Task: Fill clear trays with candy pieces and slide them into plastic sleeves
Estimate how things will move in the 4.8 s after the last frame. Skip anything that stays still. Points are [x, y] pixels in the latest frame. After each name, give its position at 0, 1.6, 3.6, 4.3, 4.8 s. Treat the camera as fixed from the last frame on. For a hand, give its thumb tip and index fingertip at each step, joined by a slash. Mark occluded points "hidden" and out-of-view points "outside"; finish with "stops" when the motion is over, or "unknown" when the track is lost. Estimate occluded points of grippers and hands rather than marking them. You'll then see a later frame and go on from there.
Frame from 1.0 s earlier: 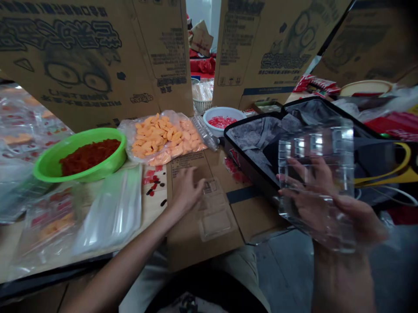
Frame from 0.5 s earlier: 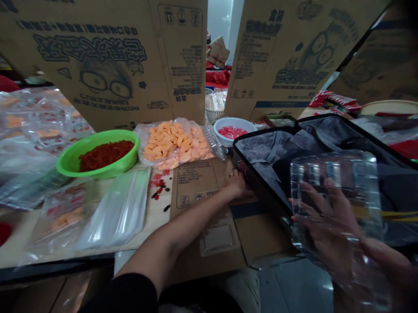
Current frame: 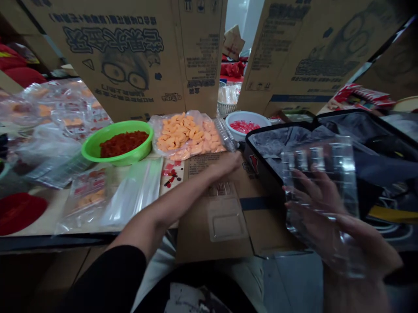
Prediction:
clear plastic compartment tray: [225, 211] [195, 220] [183, 212] [190, 204] [190, 201]
stack of clear plastic trays: [321, 200] [239, 172] [242, 180] stops
small pink candy packet: hidden hidden [180, 205] [183, 195] [181, 196]
small pink candy packet: hidden hidden [189, 161] [196, 193] [197, 196]
left hand: [236, 164]/[238, 161] [174, 217]/[172, 217] [180, 199]/[182, 196] [182, 211]/[188, 203] [171, 174]/[174, 171]
right hand: [318, 199]/[310, 171] [238, 173]/[243, 162] [189, 165]/[190, 166] [203, 205]/[195, 194] [181, 174]/[177, 170]

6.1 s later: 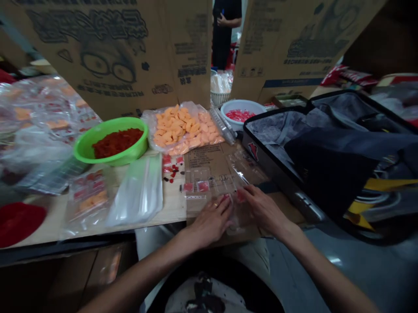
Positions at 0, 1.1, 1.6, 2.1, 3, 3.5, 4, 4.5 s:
left hand: [233, 226]/[235, 207] [225, 204]/[229, 206] [136, 152]/[142, 151] unknown
right hand: [251, 204]/[237, 197] [243, 210]/[235, 208] unknown

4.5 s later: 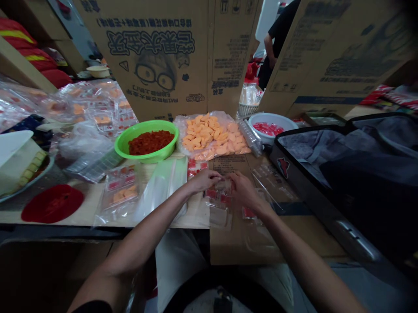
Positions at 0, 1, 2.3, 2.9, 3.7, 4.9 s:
left hand: [219, 179]/[223, 180] [208, 177]/[208, 177] [217, 178]/[220, 179] [229, 179]/[231, 177] [202, 175]/[203, 176] [223, 188]/[227, 186]
right hand: [234, 185]/[225, 179] [214, 189]/[219, 182] [234, 194]/[228, 188] [248, 200]/[239, 195] [237, 182]/[234, 176] unknown

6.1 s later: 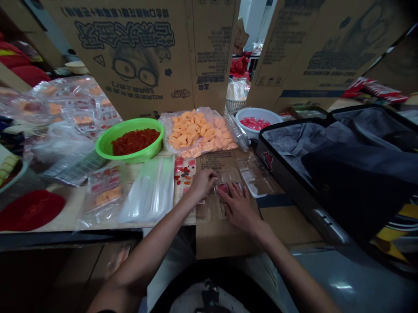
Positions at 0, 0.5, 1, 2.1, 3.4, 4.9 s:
left hand: [213, 179]/[215, 178] [213, 172]/[218, 169] [212, 173]/[217, 172] unknown
right hand: [229, 207]/[219, 191] [230, 207]/[219, 191] [230, 207]/[219, 191] [231, 208]/[220, 191] [234, 207]/[226, 192] [239, 210]/[233, 194]

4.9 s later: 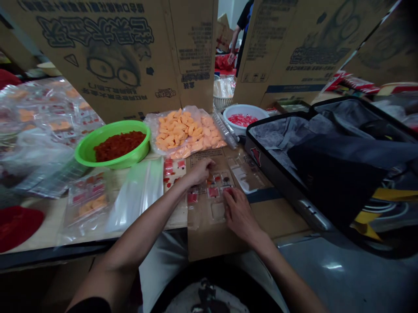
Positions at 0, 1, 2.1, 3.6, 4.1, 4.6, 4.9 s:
left hand: [207, 172]/[215, 167] [215, 180]/[217, 179] [183, 169]/[188, 167] unknown
right hand: [230, 208]/[223, 193] [231, 208]/[222, 194] [228, 189]/[222, 182] [219, 175]/[218, 174] [230, 185]/[224, 180] [231, 187]/[223, 180] [231, 199]/[224, 196]

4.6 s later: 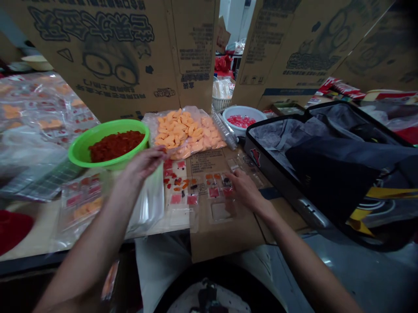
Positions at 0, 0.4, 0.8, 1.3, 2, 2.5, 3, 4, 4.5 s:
left hand: [161, 154]/[162, 148] [219, 180]/[222, 178] [216, 180]/[216, 182] [218, 179]/[219, 179] [222, 175]/[226, 173] [209, 167]/[212, 163] [197, 210]/[198, 208] [201, 182]/[205, 181] [210, 178]/[208, 182]
right hand: [233, 188]/[224, 180] [233, 199]/[226, 196] [235, 202]/[226, 195] [235, 200]/[227, 195] [232, 194]/[225, 179] [240, 191]/[232, 183] [227, 181]/[225, 180] [221, 187]/[216, 181] [240, 194]/[232, 190]

